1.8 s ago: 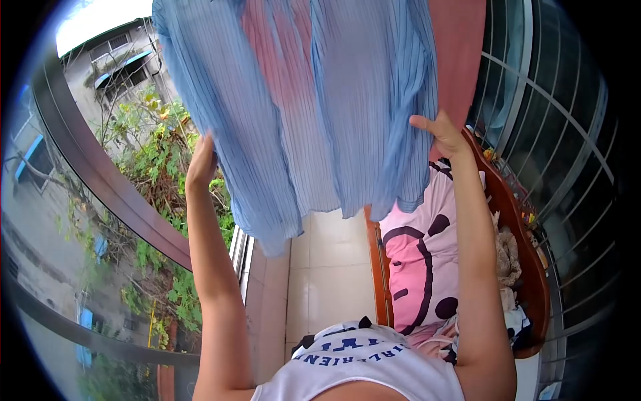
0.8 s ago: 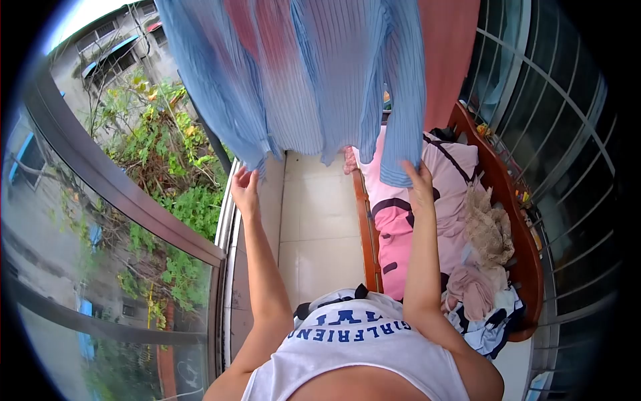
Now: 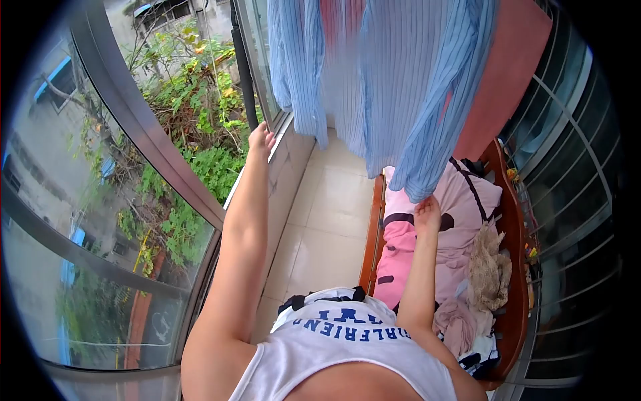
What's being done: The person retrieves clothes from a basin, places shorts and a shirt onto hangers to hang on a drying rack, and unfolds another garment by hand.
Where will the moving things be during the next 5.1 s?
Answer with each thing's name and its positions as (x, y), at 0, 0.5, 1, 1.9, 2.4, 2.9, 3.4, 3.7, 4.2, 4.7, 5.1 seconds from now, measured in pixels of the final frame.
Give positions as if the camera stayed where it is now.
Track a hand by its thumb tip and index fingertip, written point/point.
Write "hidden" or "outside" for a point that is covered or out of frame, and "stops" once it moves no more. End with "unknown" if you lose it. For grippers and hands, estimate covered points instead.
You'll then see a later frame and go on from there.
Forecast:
light blue pleated shirt: (381, 70) (392, 62) (393, 68) (370, 71) (329, 82) (236, 152) hidden hidden hidden hidden hidden
left hand: (264, 121)/(262, 126) (268, 113)/(272, 128) (312, 128)/(305, 130) (284, 117)/(281, 109) (280, 157)/(275, 145) (273, 192)/(267, 182) (351, 329)/(354, 323) outside/(383, 400) outside outside outside
right hand: (432, 195)/(428, 196) (393, 204)/(388, 204) (326, 145)/(337, 134) (292, 84)/(295, 89) (289, 174)/(293, 167) (289, 214)/(313, 201) (338, 333)/(348, 327) outside outside outside outside

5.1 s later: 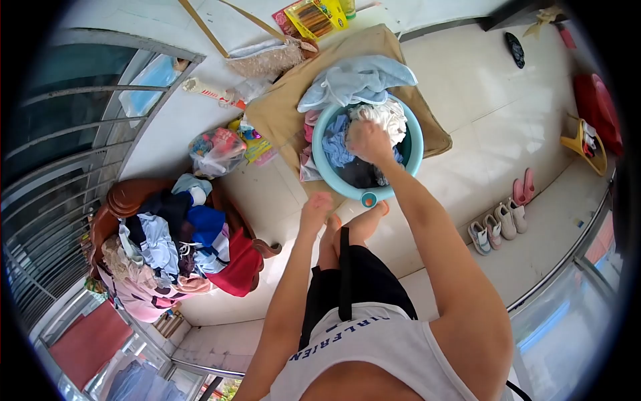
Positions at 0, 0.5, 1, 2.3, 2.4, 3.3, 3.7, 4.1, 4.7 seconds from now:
beige garment: (363, 135) (362, 171) (394, 179) (396, 175) (396, 196) (393, 170) (405, 163) (395, 192) (246, 325)
left hand: (329, 200)/(329, 197) (340, 148)/(365, 147) (389, 178)/(407, 167) (395, 166)/(385, 164) (381, 174)/(390, 176) (412, 196)/(393, 176) (413, 193)/(398, 173) (398, 219)/(390, 183) (227, 367)/(205, 334)
right hand: (358, 144)/(367, 121) (385, 196)/(378, 179) (401, 152)/(391, 131) (402, 127)/(398, 140) (399, 158)/(402, 153) (387, 128)/(384, 137) (413, 129)/(405, 132) (427, 176)/(402, 145) (210, 324)/(207, 316)

